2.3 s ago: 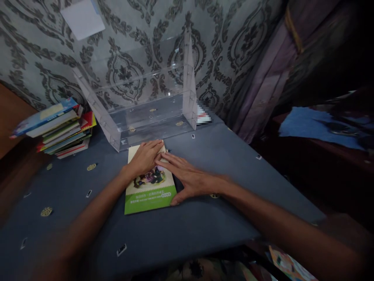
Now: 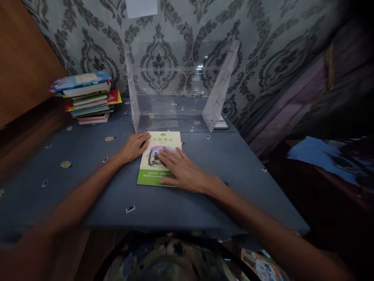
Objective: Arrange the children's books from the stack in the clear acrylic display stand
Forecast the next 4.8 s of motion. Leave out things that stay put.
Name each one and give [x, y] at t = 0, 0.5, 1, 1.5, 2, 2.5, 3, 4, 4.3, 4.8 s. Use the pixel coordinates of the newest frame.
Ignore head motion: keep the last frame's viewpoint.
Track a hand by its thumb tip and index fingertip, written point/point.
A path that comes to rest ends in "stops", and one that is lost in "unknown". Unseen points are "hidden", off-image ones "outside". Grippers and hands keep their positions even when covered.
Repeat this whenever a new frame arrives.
left hand: [148, 143]/[152, 138] [148, 143]/[152, 138] [148, 143]/[153, 137] [149, 143]/[153, 137] [151, 144]/[154, 137] [153, 141]/[154, 135] [153, 145]/[157, 137] [153, 138]/[153, 133] [163, 141]/[165, 134] [168, 142]/[169, 135]
right hand: [157, 183]/[155, 156] [137, 207]/[130, 179] [153, 163]/[154, 148] [164, 144]/[167, 134] [172, 144]/[171, 140] [172, 139]/[171, 138] [173, 140]/[171, 137] [172, 139]/[173, 138] stops

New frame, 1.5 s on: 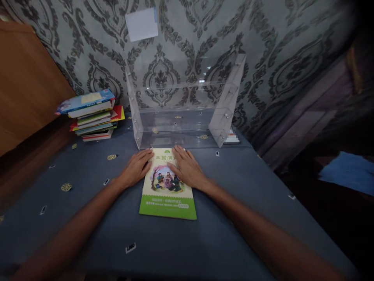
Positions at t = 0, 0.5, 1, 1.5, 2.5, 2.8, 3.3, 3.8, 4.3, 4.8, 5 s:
left hand: [151, 162]/[156, 155] [153, 163]/[156, 154] [155, 160]/[157, 152] [156, 164]/[160, 154] [156, 157]/[156, 150] [167, 159]/[168, 151] [172, 161]/[173, 151] [176, 157]/[185, 151] [182, 157]/[185, 153] [182, 158]/[186, 153] [178, 157]/[183, 154]
right hand: [167, 163]/[171, 150] [176, 163]/[175, 158] [176, 157]/[175, 155] [177, 158]/[175, 154] [176, 157]/[177, 155] [176, 158]/[177, 154] [178, 158]/[179, 153] [183, 162]/[184, 145] [184, 163]/[185, 146] [183, 171]/[182, 155] [182, 178]/[182, 161]

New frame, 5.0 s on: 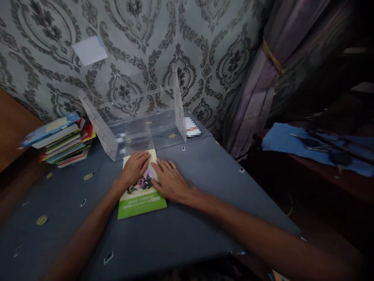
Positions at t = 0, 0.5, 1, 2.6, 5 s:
cream and green illustrated book: [141, 181] [141, 181] [141, 181] [137, 150] [138, 147]
left hand: [148, 161]/[152, 157] [131, 168]/[130, 159] [126, 163]/[125, 158] [117, 135]/[126, 137] [127, 150]/[132, 144]
right hand: [152, 179]/[150, 164] [152, 179]/[152, 167] [153, 179]/[152, 167] [155, 136]/[154, 144] [156, 144]/[156, 150]

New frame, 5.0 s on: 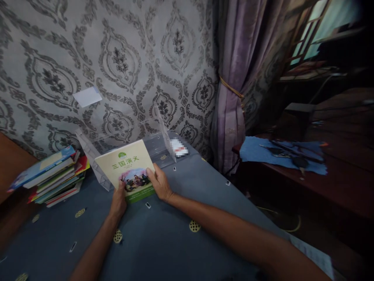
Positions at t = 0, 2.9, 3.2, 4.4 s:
cream and green illustrated book: [131, 174] [131, 172] [127, 150] [117, 74]
left hand: [121, 178]/[126, 171] [103, 151]/[117, 152] [91, 121]/[105, 126] [55, 9]/[89, 54]
right hand: [147, 169]/[148, 174] [142, 138]/[143, 150] [132, 107]/[137, 125] [129, 12]/[131, 48]

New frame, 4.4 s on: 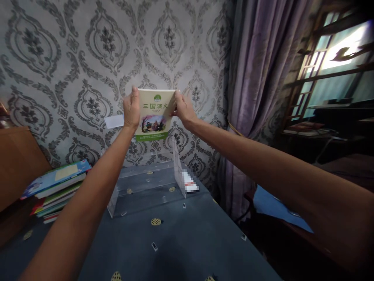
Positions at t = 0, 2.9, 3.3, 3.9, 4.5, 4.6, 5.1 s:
cream and green illustrated book: [154, 117] [158, 132] stops
right hand: [175, 84]/[167, 100] [172, 118]/[173, 124] [172, 121]/[172, 126] [171, 122]/[171, 129] [173, 126]/[172, 131] [174, 127]/[172, 131] [173, 169]/[170, 170]

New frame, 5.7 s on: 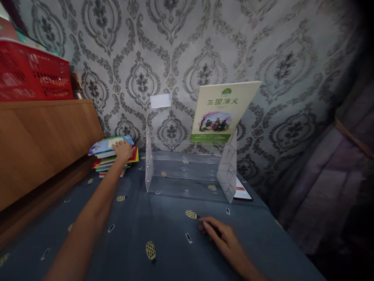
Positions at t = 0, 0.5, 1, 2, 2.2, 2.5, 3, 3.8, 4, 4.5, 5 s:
blue book with a pale yellow panel: [112, 144] [110, 146] [106, 155] [111, 211] [110, 212] [107, 210] [110, 220] [192, 259] [200, 262] [198, 255] [196, 261]
left hand: [135, 146]/[127, 144] [126, 148]/[122, 146] [114, 168]/[116, 159] [110, 247]/[116, 228] [102, 223]/[107, 214] [97, 198]/[96, 194] [98, 216]/[100, 199] [162, 234]/[154, 231] [176, 218]/[170, 218] [181, 224]/[184, 216] [177, 226]/[181, 219]
right hand: [202, 222]/[196, 227] [202, 223]/[196, 228] [202, 224]/[196, 228] [201, 225]/[195, 227] [201, 226]/[195, 228] [202, 226]/[196, 229] [203, 230]/[197, 231] [209, 239]/[202, 236] [210, 234]/[203, 234] [212, 241]/[201, 234] [209, 240]/[200, 229]

